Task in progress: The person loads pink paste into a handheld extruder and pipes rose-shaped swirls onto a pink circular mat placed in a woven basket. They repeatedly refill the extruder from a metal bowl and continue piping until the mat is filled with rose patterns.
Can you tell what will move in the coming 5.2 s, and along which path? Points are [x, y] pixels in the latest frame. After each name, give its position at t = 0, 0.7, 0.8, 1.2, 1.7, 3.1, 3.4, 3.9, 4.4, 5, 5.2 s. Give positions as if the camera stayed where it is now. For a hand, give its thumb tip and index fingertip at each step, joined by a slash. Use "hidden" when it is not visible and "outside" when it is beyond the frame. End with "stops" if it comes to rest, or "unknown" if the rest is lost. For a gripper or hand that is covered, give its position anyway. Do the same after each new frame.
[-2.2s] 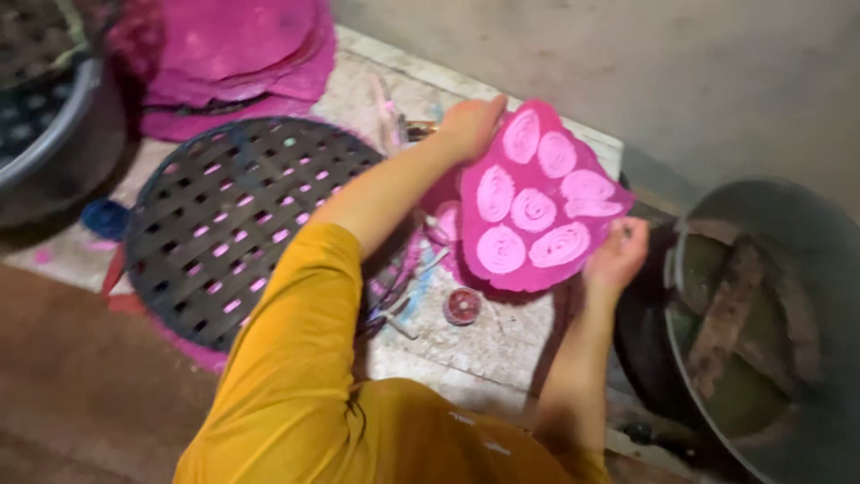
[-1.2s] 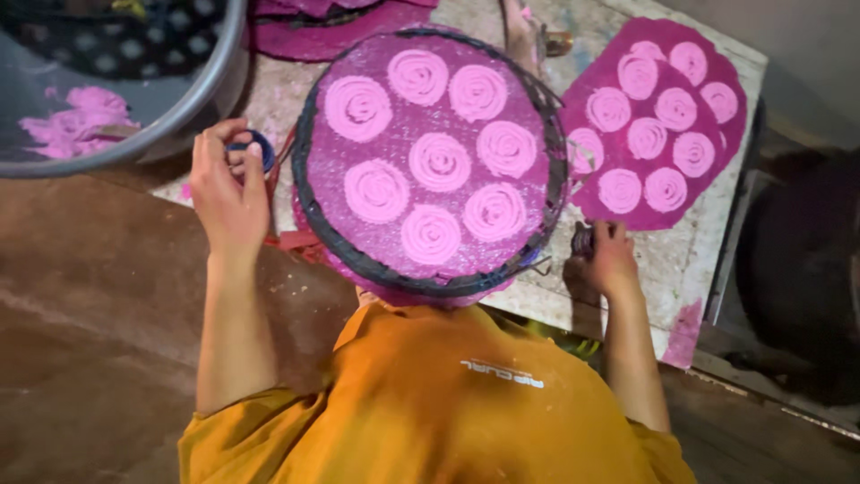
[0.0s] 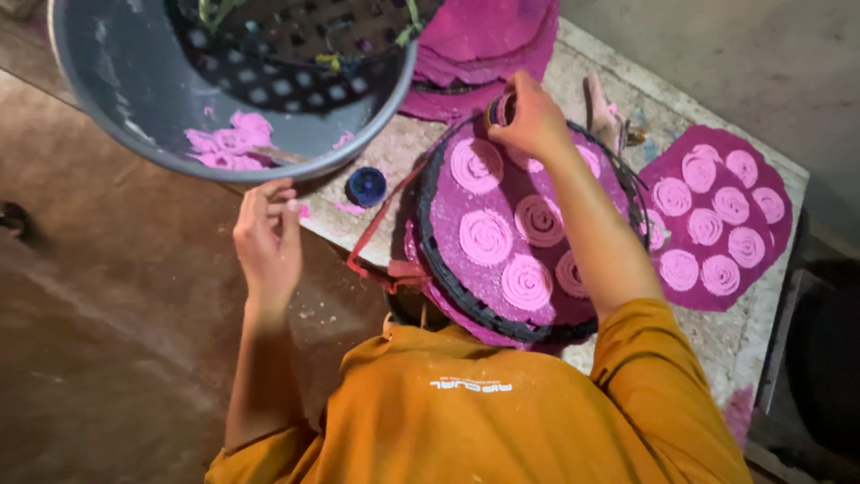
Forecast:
pink mat with rose swirls: [705, 229] [705, 229] [705, 229] [705, 229] [705, 229] [617, 158] [634, 162] [649, 165] [454, 134] [363, 141] [363, 141]
pink mat with rose swirls: [755, 180] [755, 180] [755, 180] [755, 180] [755, 180] [755, 180] [755, 180] [755, 180] [755, 180] [626, 150] [637, 134]
black woven tray with green strings: [302, 34] [302, 34] [197, 18] outside [391, 138] [418, 133] stops
yellow bottle cap: [497, 114] [451, 103] [451, 103] [451, 103] hidden hidden hidden hidden hidden hidden hidden
blue bottle cap: hidden [468, 269] [454, 267] [393, 270] [393, 270] hidden hidden hidden hidden hidden hidden
pink bottle cap: hidden hidden hidden [564, 223] [567, 279] hidden hidden hidden hidden hidden hidden
dark red bottle cap: [507, 110] [475, 270] [461, 268] [558, 220] [679, 348] [579, 243] stops
left hand: [289, 201]/[286, 182] [172, 61]/[167, 57] [146, 30]/[156, 27] [138, 17]/[128, 0] [271, 135]/[276, 99] [564, 116]/[572, 101] [576, 119]/[573, 107] [597, 109]/[597, 98] [349, 46]/[336, 38] [508, 76]/[509, 63] [565, 93]/[556, 89]
right hand: [491, 129]/[511, 83] [472, 297]/[458, 245] [459, 301]/[451, 246] [525, 238]/[573, 210] [637, 322]/[681, 333] [676, 184]/[695, 186] [709, 186]/[729, 195] [763, 171]/[752, 179] [580, 109]/[587, 109] [667, 177]/[696, 174] [684, 172]/[718, 178]

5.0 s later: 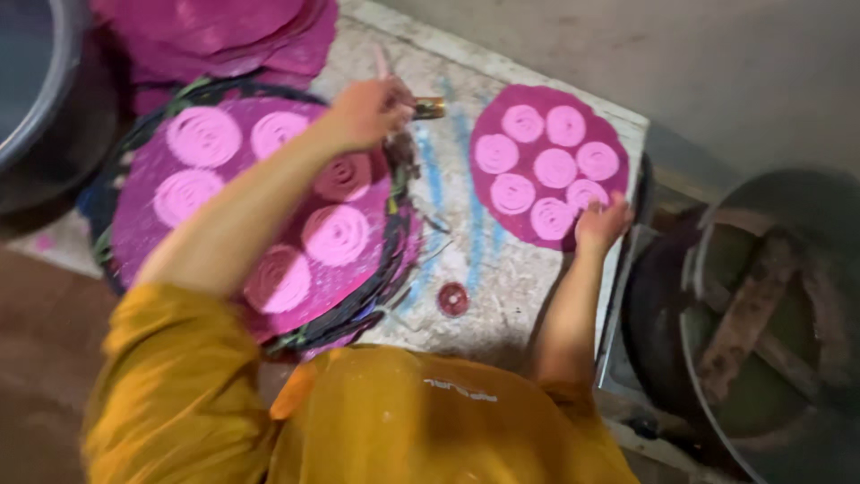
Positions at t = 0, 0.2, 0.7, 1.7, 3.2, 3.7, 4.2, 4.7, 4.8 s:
pink mat with rose swirls: [552, 167] [561, 148] [560, 150] [377, 164] [543, 330] outside outside outside outside
black woven tray with green strings: [249, 215] [249, 215] [249, 215] [249, 215] [506, 352] outside outside outside outside
left hand: [404, 115]/[405, 101] [481, 119]/[473, 116] [493, 106]/[485, 103] [237, 105]/[246, 123] [404, 136]/[416, 138] outside outside outside [773, 92]/[752, 92]
right hand: [593, 189]/[621, 183] [608, 183]/[643, 184] [629, 172]/[632, 174] [493, 134]/[493, 134] outside unknown

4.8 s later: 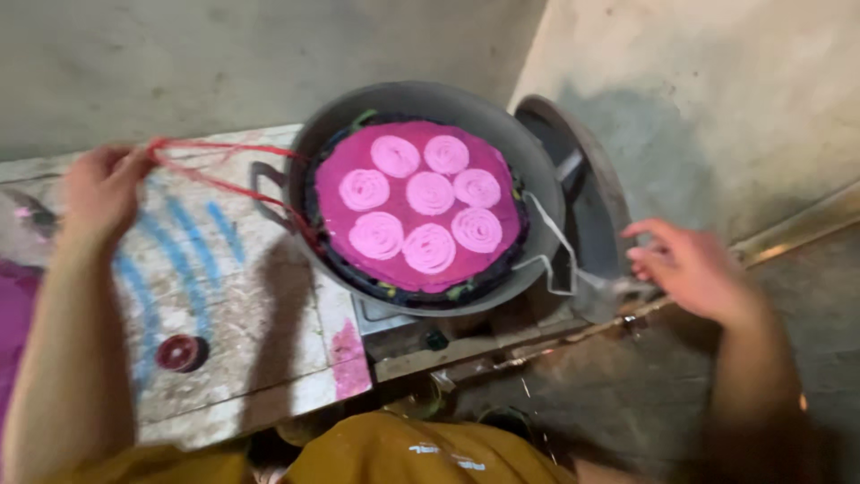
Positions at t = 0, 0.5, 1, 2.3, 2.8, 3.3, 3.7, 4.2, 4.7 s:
large metal pot lid: [580, 202] [606, 200] [593, 214] [475, 189] [462, 214] outside stops
plain pink mat with faded print: [13, 323] [13, 323] [13, 323] [13, 323] [13, 323] [13, 323] [13, 323] [136, 430] [169, 482]
extruder barrel with wooden handles: [98, 251] [98, 251] [98, 251] [98, 251] [98, 251] [98, 251] [98, 251] [98, 251] [230, 304]
extruder plunger with wooden handles: [24, 212] [24, 212] [24, 212] [24, 212] [24, 212] [24, 212] [24, 212] [24, 212] [169, 347]
left hand: [143, 163]/[152, 164] [172, 371]/[166, 364] [76, 466]/[70, 463] [410, 274]/[389, 240] [408, 265]/[384, 235] [360, 413]/[340, 390] outside outside outside
right hand: [642, 245]/[635, 227] [638, 189]/[631, 177] [607, 205]/[610, 195] [521, 90]/[516, 95] [499, 82]/[444, 45] [462, 257]/[457, 212] [311, 444]/[293, 425] [225, 450]/[222, 442] [272, 313]/[271, 287]

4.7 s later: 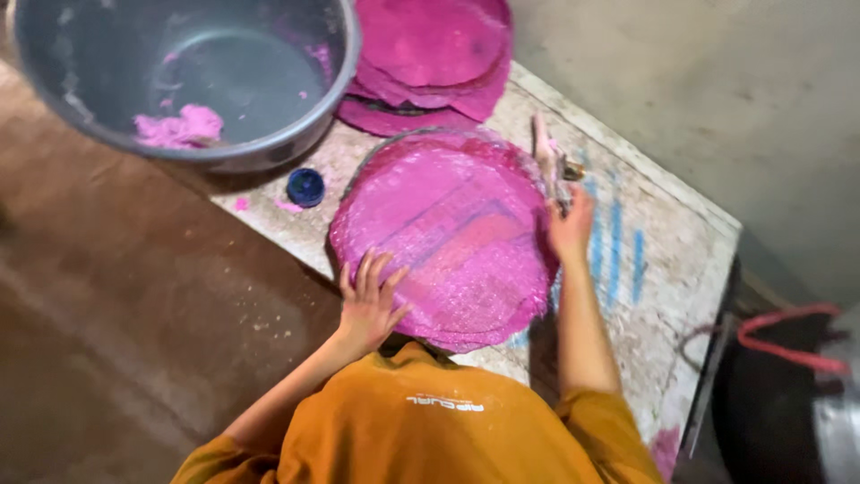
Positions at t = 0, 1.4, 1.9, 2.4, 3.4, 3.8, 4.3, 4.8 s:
plain pink mat with faded print: [446, 239] [190, 325] stops
extruder barrel with wooden handles: [566, 169] outside [42, 218] [28, 244] [31, 224] [83, 248] [74, 247] [45, 240]
extruder plunger with wooden handles: [546, 159] outside [148, 135] [64, 153] [51, 133] [140, 179] [137, 174] [116, 160]
wooden spatula stick: hidden [218, 278] [218, 278] [282, 264] [266, 293] [203, 227] [142, 246] [108, 237]
lump of pink dough: [180, 128] [180, 128] [180, 128] [241, 270] [210, 284] [193, 231] [164, 232] [141, 225]
left hand: [412, 307]/[406, 268] [184, 375]/[217, 347] [158, 255]/[170, 242] [153, 239]/[90, 190] [141, 206]/[47, 149] [204, 259]/[161, 189] [185, 244]/[163, 185] [169, 245]/[107, 167]
right hand: [548, 202]/[568, 184] [262, 404]/[294, 383] [298, 198]/[260, 122] [310, 272]/[306, 270] [295, 300]/[293, 291] [265, 240]/[249, 225] [229, 263]/[213, 245] [194, 265]/[171, 231]

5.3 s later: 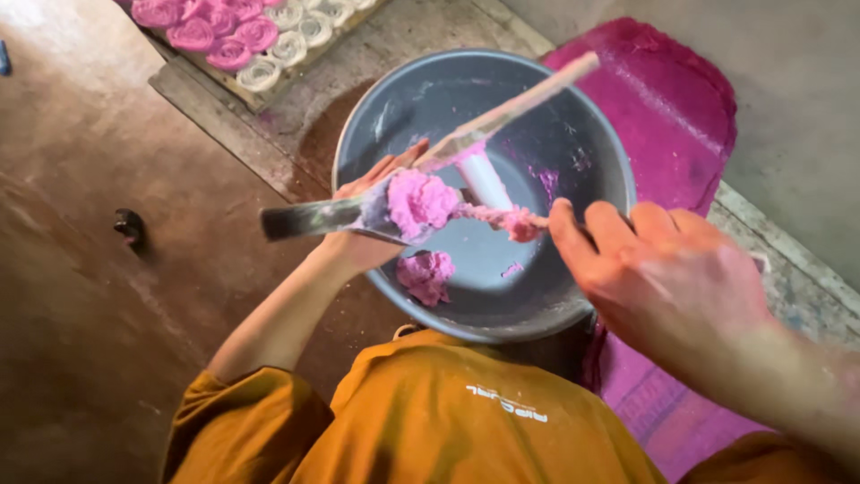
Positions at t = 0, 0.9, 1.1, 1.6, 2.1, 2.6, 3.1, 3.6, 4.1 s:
extruder barrel with wooden handles: [400, 208] [386, 162] [404, 166] [324, 121] [558, 271] [551, 316] [554, 308] [529, 296] [533, 285]
extruder plunger with wooden handles: [464, 145] [411, 75] [399, 64] [358, 46] [740, 282] [629, 343] [634, 318] [582, 305] [591, 295]
wooden spatula stick: [517, 221] [459, 216] [495, 174] [465, 266] [372, 113] stops
lump of pink dough: [421, 202] [406, 161] [423, 160] [324, 117] [563, 267] hidden hidden hidden hidden
left hand: [427, 208]/[424, 156] [409, 152]/[379, 107] [421, 151]/[409, 119] [375, 147]/[368, 137] [573, 317]/[584, 292] [558, 349]/[577, 323] [535, 194]/[638, 161] [525, 172]/[546, 187] [517, 150]/[545, 170]
right hand: [606, 257]/[571, 215] [482, 251]/[473, 211] [506, 224]/[500, 192] [490, 286]/[466, 251] [800, 283]/[774, 193] [616, 372]/[672, 311] [634, 396]/[602, 395] [611, 367]/[565, 381] [613, 356]/[568, 382]

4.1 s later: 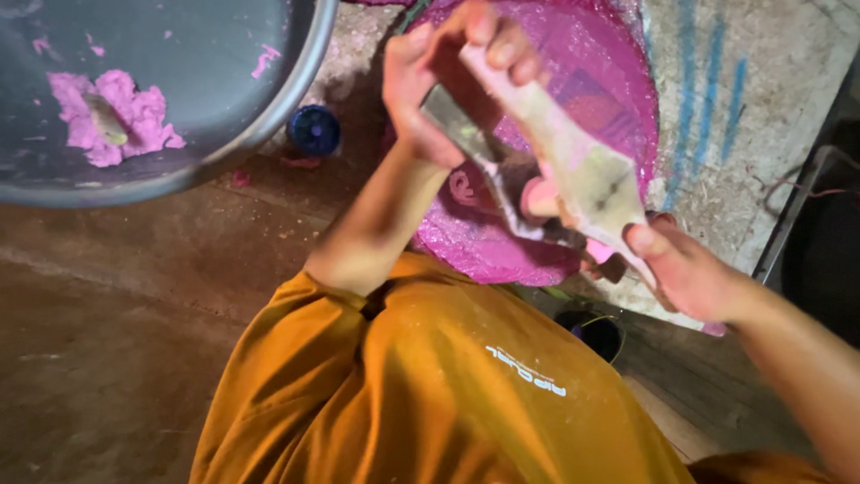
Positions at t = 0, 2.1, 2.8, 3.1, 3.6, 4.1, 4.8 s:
plain pink mat with faded print: [544, 134] [544, 134] [544, 134] [544, 134] [544, 134] [570, 129] [743, 167]
extruder barrel with wooden handles: [513, 195] [511, 128] [619, 127] [631, 156] [682, 148] [676, 135] [571, 152]
extruder plunger with wooden handles: [589, 181] [592, 126] [699, 164] [714, 196] [754, 188] [751, 165] [631, 123]
left hand: [416, 19]/[472, 38] [427, 9]/outside [445, 208]/[457, 177] [461, 212]/[474, 178] [450, 186]/[471, 166] [419, 103]/[404, 63] outside
right hand: [629, 229]/[582, 257] [649, 188]/[583, 195] [710, 242]/[626, 184] [700, 270]/[604, 209] [735, 259]/[646, 203] [753, 239]/[640, 186] [652, 165]/[605, 206]

